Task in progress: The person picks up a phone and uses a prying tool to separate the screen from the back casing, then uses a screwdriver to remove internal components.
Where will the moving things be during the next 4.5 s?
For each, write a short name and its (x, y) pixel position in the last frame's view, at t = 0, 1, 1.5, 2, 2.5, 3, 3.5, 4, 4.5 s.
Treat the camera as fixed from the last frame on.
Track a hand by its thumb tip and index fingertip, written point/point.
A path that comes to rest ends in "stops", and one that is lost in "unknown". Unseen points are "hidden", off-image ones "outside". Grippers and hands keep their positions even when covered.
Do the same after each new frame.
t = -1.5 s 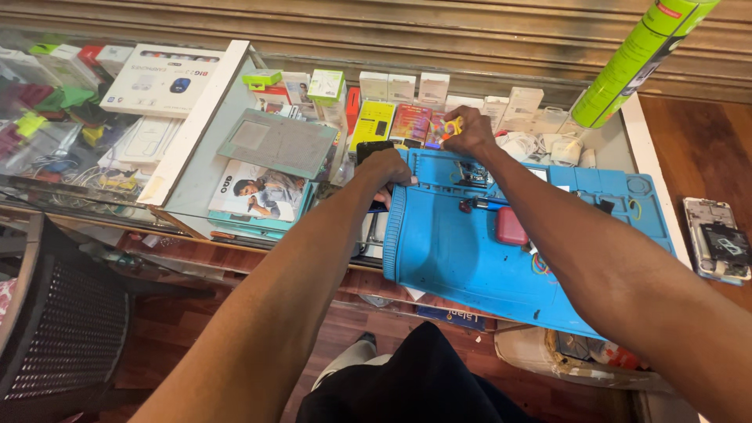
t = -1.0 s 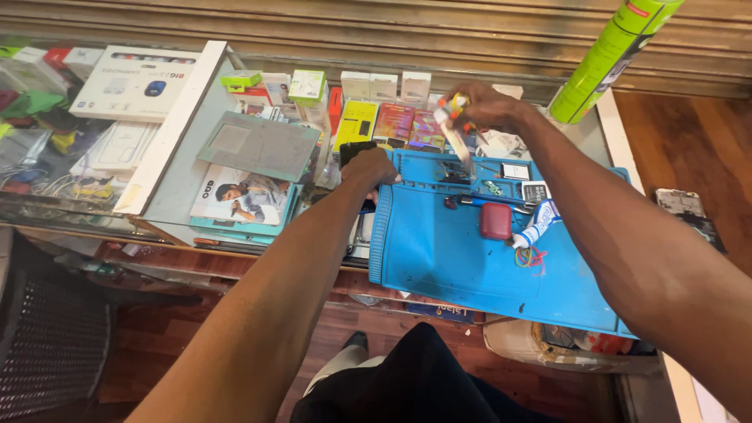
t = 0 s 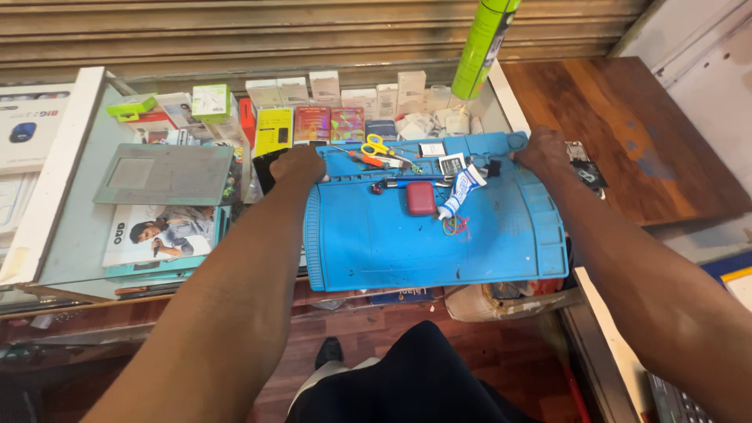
blue silicone repair mat: (432, 214) (387, 193) (396, 196) (417, 211) stops
left hand: (325, 175)/(310, 165) (280, 158)/(274, 146) (323, 154)/(315, 142) (458, 127)/(445, 142) outside/(733, 344) outside outside outside outside
right hand: (510, 158)/(535, 142) (466, 136)/(480, 120) (463, 141)/(467, 128) (484, 147)/(480, 140) outside outside outside outside outside

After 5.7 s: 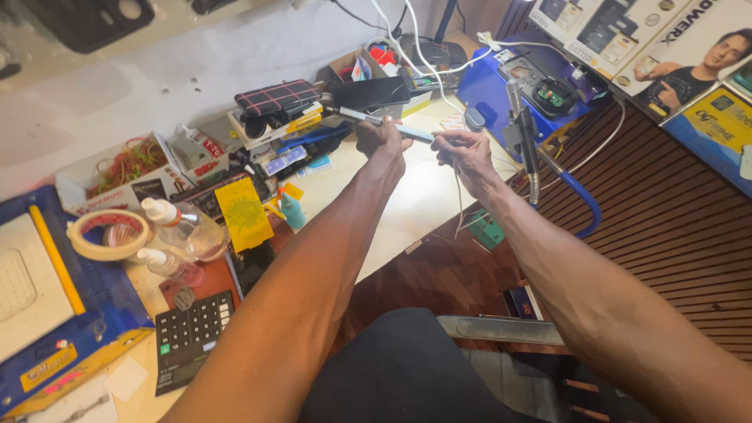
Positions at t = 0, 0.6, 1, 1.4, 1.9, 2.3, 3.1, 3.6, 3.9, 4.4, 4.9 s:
silver pen-shaped electric screwdriver: (385, 125) (310, 146) outside outside outside outside outside outside outside outside outside
thin white charging cable: (457, 188) (407, 275) hidden hidden hidden hidden hidden hidden hidden hidden hidden
left hand: (387, 117)/(377, 117) (301, 142)/(301, 143) outside outside outside outside outside unknown
right hand: (438, 140)/(434, 136) (358, 159)/(349, 157) (87, 341)/(41, 317) outside outside outside outside outside outside outside outside

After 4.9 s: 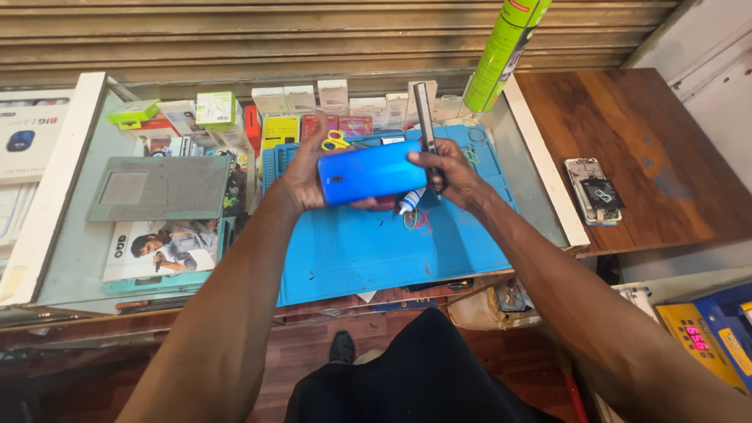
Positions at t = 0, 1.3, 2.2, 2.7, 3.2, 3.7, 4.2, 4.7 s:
blue smartphone: (371, 173) (360, 157) (352, 157) (351, 164) (327, 159) (322, 163) (335, 177) (327, 189)
silver pen-shaped electric screwdriver: (427, 132) (416, 133) (412, 144) (411, 143) (412, 144) (412, 144) (424, 133) (449, 155)
left hand: (320, 116)/(379, 153) (311, 101)/(386, 124) (302, 100)/(386, 119) (354, 128)/(371, 133) (337, 125)/(353, 133) (324, 121)/(354, 136) (327, 134)/(336, 153) (299, 157)/(300, 153)
right hand: (412, 156)/(418, 157) (405, 150)/(404, 154) (403, 146)/(403, 163) (402, 146)/(403, 162) (402, 146)/(403, 162) (402, 146)/(403, 161) (426, 134)/(408, 141) (448, 169)/(453, 156)

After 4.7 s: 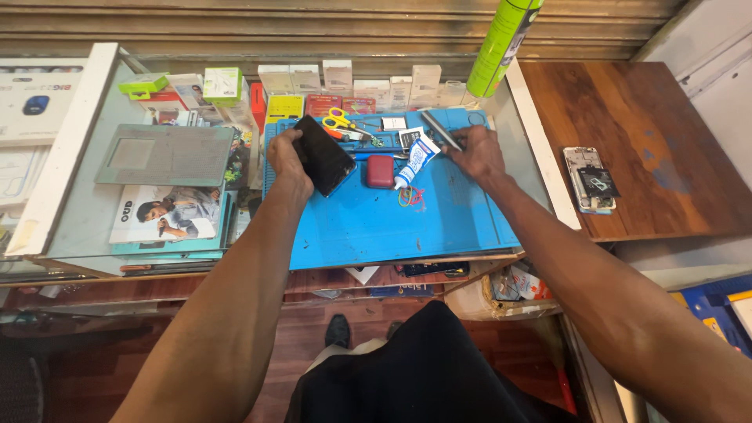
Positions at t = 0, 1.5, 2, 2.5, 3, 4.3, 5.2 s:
blue smartphone: (321, 155) (330, 136) (336, 125) (343, 128) (344, 115) (323, 111) (328, 121)
flat metal prying tool with white label: (354, 136) (365, 123) (404, 93) (434, 78) (415, 82) (403, 99) (403, 114)
left hand: (299, 130)/(300, 127) (336, 120)/(327, 114) (349, 110)/(337, 102) (356, 115)/(347, 108) (359, 102)/(346, 90) (331, 96)/(315, 90) (326, 97)/(323, 109)
right hand: (444, 150)/(450, 137) (385, 127)/(381, 125) (411, 105)/(406, 109) (424, 83)/(408, 102) (392, 90)/(379, 100) (378, 111)/(381, 101) (374, 123)/(379, 119)

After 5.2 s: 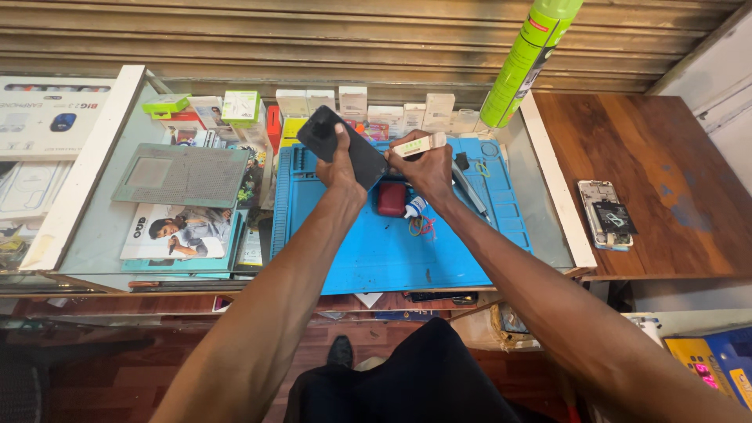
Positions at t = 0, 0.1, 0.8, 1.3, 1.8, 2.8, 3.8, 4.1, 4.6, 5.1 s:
blue smartphone: (342, 148) (342, 148) (352, 147) (353, 154) (365, 160) (374, 165) (381, 158) (377, 167) (380, 172) (370, 165)
flat metal prying tool with white label: (417, 146) (415, 148) (413, 143) (405, 154) (411, 145) (413, 142) (430, 128) (426, 132) (424, 144) (437, 134)
left hand: (341, 126)/(338, 137) (343, 124)/(341, 133) (355, 121)/(358, 130) (348, 126)/(359, 137) (362, 132)/(370, 140) (366, 129)/(369, 128) (372, 118)/(377, 117) (372, 128)/(376, 129) (380, 138)/(382, 135) (401, 147)/(384, 131)
right hand: (387, 154)/(393, 150) (387, 152)/(392, 149) (387, 145)/(392, 140) (384, 150)/(389, 147) (384, 142)/(390, 138) (386, 134)/(393, 129) (391, 119)/(401, 112) (390, 126)/(396, 123) (394, 131)/(403, 129) (401, 135)/(405, 131)

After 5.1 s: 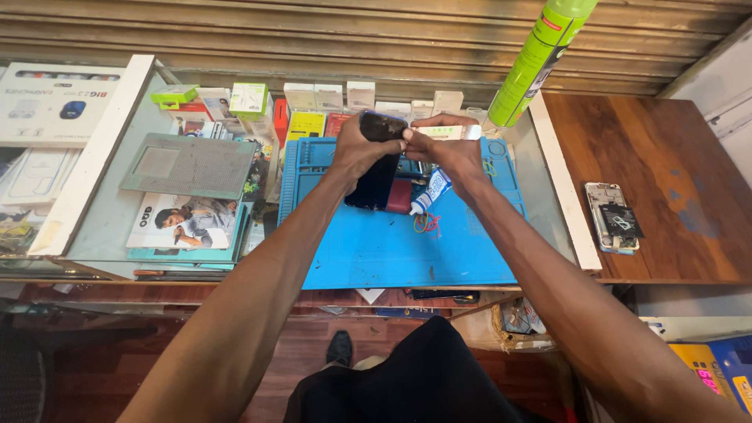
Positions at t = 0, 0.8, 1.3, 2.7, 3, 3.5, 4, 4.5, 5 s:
blue smartphone: (376, 162) (365, 169) (367, 171) (369, 171) (364, 168) (370, 172) (372, 179) (377, 166) (374, 119)
flat metal prying tool with white label: (444, 133) (444, 131) (438, 123) (436, 132) (439, 122) (434, 126) (430, 131) (440, 115) (449, 132)
left hand: (407, 145)/(391, 128) (394, 149)/(370, 130) (396, 153)/(374, 135) (398, 157)/(369, 136) (399, 157)/(370, 131) (404, 163)/(378, 135) (405, 172)/(383, 142) (405, 174)/(397, 136) (356, 114)/(350, 121)
right hand: (408, 133)/(412, 129) (416, 130)/(416, 120) (405, 132)/(409, 125) (401, 142)/(407, 131) (406, 134)/(412, 124) (400, 138)/(406, 127) (397, 138)/(406, 127) (407, 125)/(417, 113) (422, 120)/(426, 117)

